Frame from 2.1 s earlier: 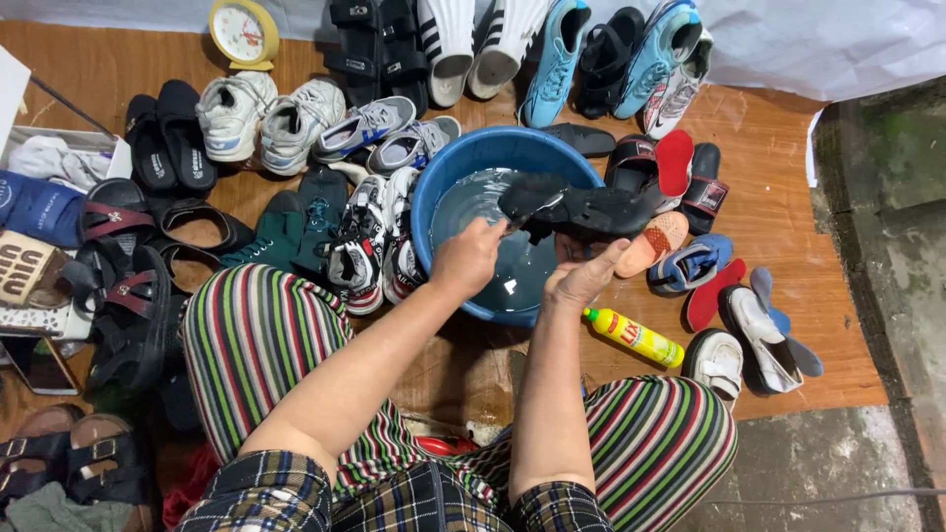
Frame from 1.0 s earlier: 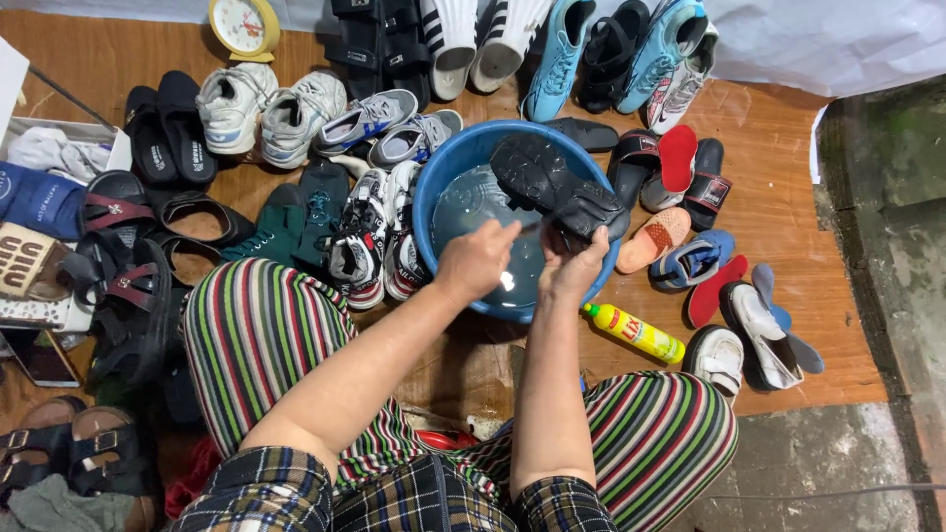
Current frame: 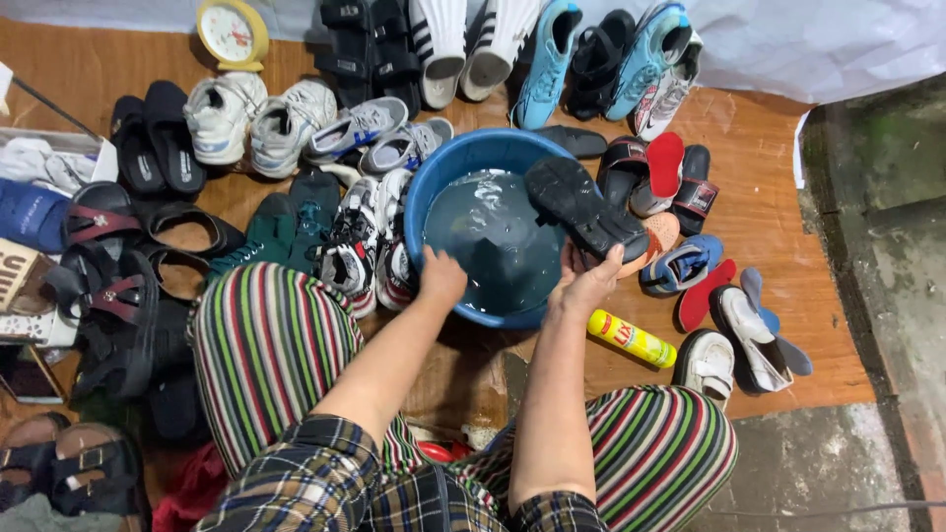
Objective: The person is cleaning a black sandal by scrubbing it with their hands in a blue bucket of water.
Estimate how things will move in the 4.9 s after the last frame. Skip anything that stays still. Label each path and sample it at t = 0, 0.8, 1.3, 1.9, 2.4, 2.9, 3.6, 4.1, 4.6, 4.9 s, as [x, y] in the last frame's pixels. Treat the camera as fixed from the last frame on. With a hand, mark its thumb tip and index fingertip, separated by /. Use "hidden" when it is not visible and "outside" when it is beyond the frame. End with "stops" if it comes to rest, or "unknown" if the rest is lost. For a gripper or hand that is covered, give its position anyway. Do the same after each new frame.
black sandal: [585, 210] [583, 209] [585, 206] [561, 207] [551, 208] [546, 208] [547, 210] [562, 210] stops
toothbrush: hidden hidden [560, 246] [501, 204] [476, 197] [494, 200] [471, 194] [503, 210] [500, 211] [471, 205]
left hand: [453, 277]/[450, 281] [466, 256]/[470, 265] [536, 263]/[540, 253] [484, 230]/[484, 223] [462, 222]/[460, 221] [478, 218]/[477, 214] [456, 211]/[456, 215] [485, 227]/[486, 220] [473, 226]/[476, 222] [452, 219]/[452, 216]
right hand: [626, 241]/[612, 241] [627, 241]/[611, 242] [624, 235]/[610, 238] [602, 229]/[587, 233] [599, 227]/[585, 231] [596, 228]/[581, 234] [605, 232]/[592, 235] [617, 235]/[608, 231] stops

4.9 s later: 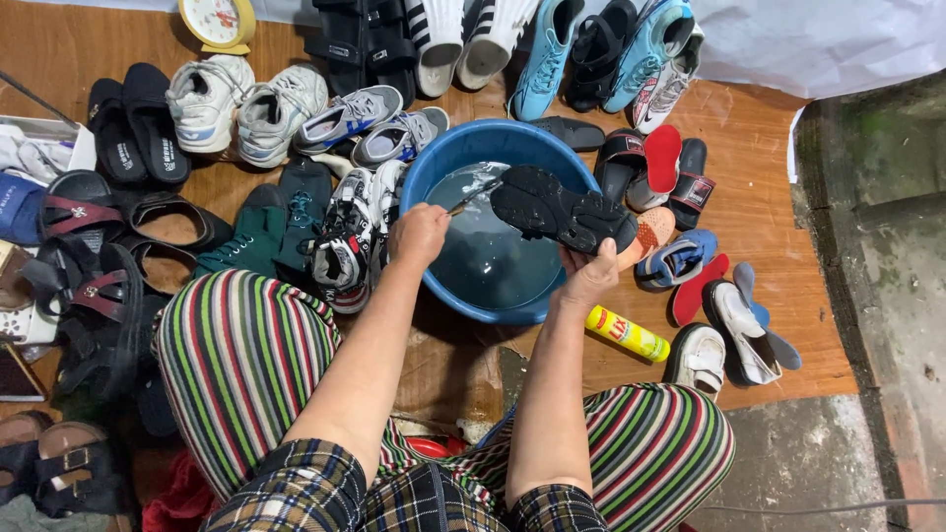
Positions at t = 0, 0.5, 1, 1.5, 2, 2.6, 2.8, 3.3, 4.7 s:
black sandal: [562, 211] [562, 204] [573, 210] [547, 209] [547, 215] [576, 222] [582, 223] [555, 213] [555, 206]
toothbrush: [466, 201] [498, 202] [519, 230] [489, 205] [464, 208] [471, 202] [473, 200] [478, 189] [487, 193]
left hand: [446, 215]/[446, 212] [479, 224]/[471, 231] [499, 242]/[490, 249] [471, 224]/[462, 233] [448, 220]/[443, 233] [452, 250]/[456, 258] [456, 223]/[460, 222] [455, 203]/[452, 207] [458, 192]/[462, 196]
right hand: [616, 229]/[608, 229] [616, 227]/[600, 229] [623, 234]/[609, 237] [588, 231]/[575, 234] [586, 227]/[578, 230] [613, 240]/[602, 243] [616, 242]/[602, 246] [603, 230]/[586, 237] [614, 234]/[593, 235]

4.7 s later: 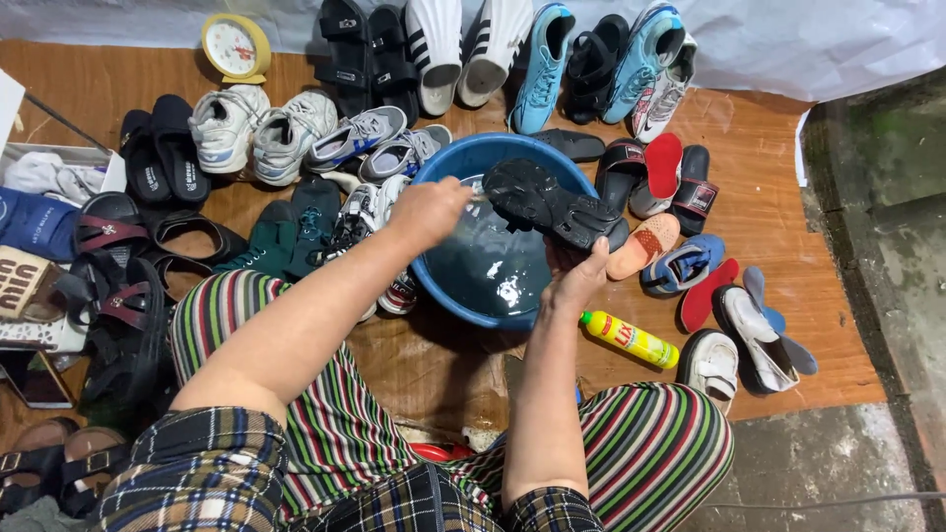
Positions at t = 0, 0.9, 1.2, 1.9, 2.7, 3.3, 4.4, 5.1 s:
black sandal: [554, 205] [555, 210] [550, 206] [544, 210] [544, 214] [570, 214] [557, 211] [534, 213]
toothbrush: [488, 195] [479, 188] [451, 179] [474, 184] [471, 187] hidden [531, 232] [505, 209]
left hand: [460, 195]/[464, 199] [449, 193]/[451, 197] [426, 187]/[425, 192] [447, 200]/[450, 187] [446, 199]/[443, 198] [461, 275]/[464, 283] [507, 252]/[509, 250] [483, 228]/[478, 229]
right hand: [611, 230]/[592, 233] [608, 231]/[590, 234] [605, 230]/[588, 233] [602, 229]/[580, 232] [596, 230]/[579, 233] [617, 236]/[600, 241] [604, 231]/[583, 234] [582, 227]/[564, 232]

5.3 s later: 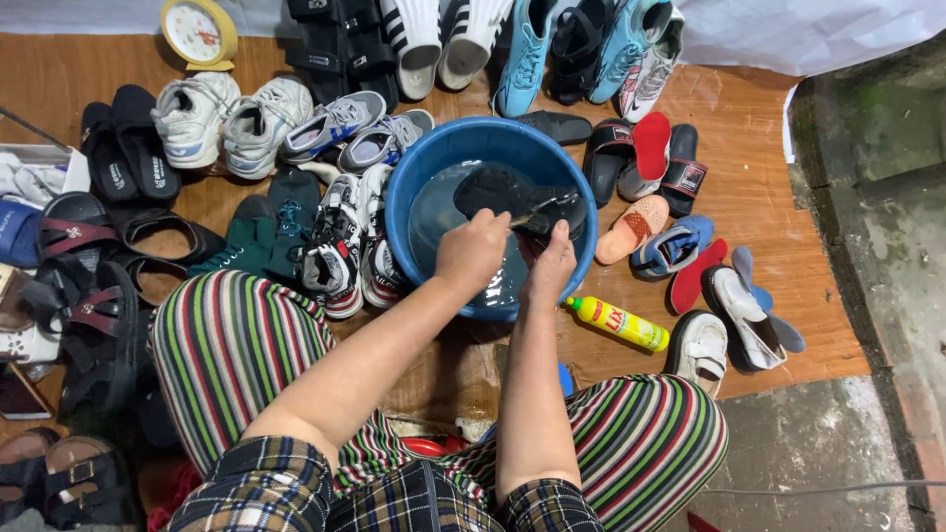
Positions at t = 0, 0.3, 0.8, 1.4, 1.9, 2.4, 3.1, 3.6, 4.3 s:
black sandal: [520, 201] [529, 204] [535, 204] [545, 201] [549, 202] [555, 199] [559, 202] [559, 203] [570, 203]
toothbrush: [532, 213] [477, 194] [463, 190] hidden hidden [497, 204] [463, 204] [460, 200] [470, 207]
left hand: [505, 228]/[504, 222] [453, 215]/[451, 202] [444, 211]/[441, 213] [447, 266]/[449, 278] [457, 276]/[459, 284] [475, 224]/[479, 211] [448, 226]/[450, 214] [445, 223]/[445, 212] [448, 230]/[448, 221]
right hand: [568, 216]/[549, 222] [583, 219]/[561, 221] [589, 220]/[567, 226] [602, 223]/[577, 227] [603, 223]/[581, 228] [606, 224]/[584, 226] [609, 229]/[591, 230] [613, 231]/[595, 231] [617, 231]/[597, 231]

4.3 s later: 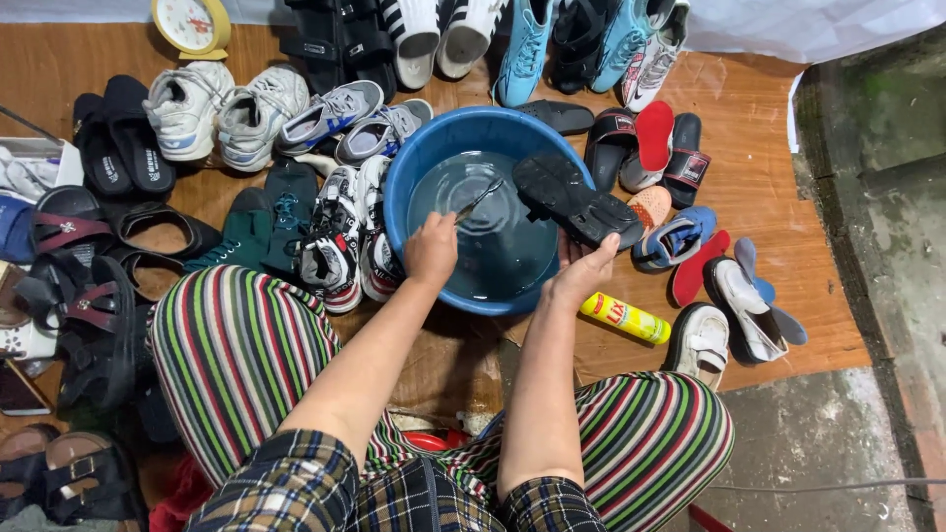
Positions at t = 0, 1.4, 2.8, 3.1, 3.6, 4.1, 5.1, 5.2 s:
black sandal: [576, 199] [550, 198] [572, 198] stops
toothbrush: [475, 202] [499, 178] [468, 178] [496, 199] [503, 207] [500, 204] [459, 187] [479, 184]
left hand: [452, 226]/[452, 216] [475, 203]/[475, 195] [447, 208]/[448, 197] [475, 220]/[480, 206] [482, 228]/[487, 215] [482, 225]/[485, 213] [443, 212]/[445, 212] [465, 203]/[466, 200]
right hand: [624, 229]/[603, 228] [599, 219]/[581, 220] [626, 228]/[605, 226] stops

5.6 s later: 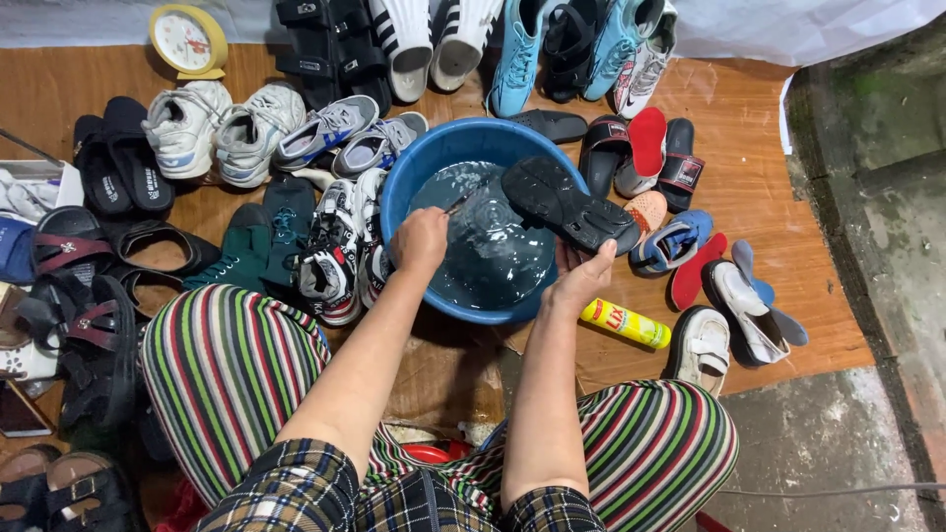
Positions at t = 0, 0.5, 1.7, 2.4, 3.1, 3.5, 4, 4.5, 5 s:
black sandal: [569, 205] [553, 208] [544, 214] [553, 212] [551, 212] [544, 213] [553, 214] [549, 217] [521, 213]
toothbrush: [463, 199] [474, 208] [446, 206] [477, 204] [516, 201] [460, 191] [456, 193] [435, 219] [443, 135]
left hand: [443, 215]/[443, 216] [460, 216]/[459, 213] [431, 218]/[428, 225] [442, 278]/[439, 286] [486, 215]/[487, 218] [442, 209]/[439, 217] [439, 215]/[438, 223] [427, 232]/[423, 244] [461, 163]/[447, 179]
right hand: [620, 235]/[600, 236] [604, 230]/[587, 232] [602, 232]/[583, 235] [611, 236]/[591, 236] [601, 231]/[586, 235] [596, 229]/[578, 234] [607, 232]/[588, 233] [610, 239]/[590, 243] [592, 249]/[554, 245]

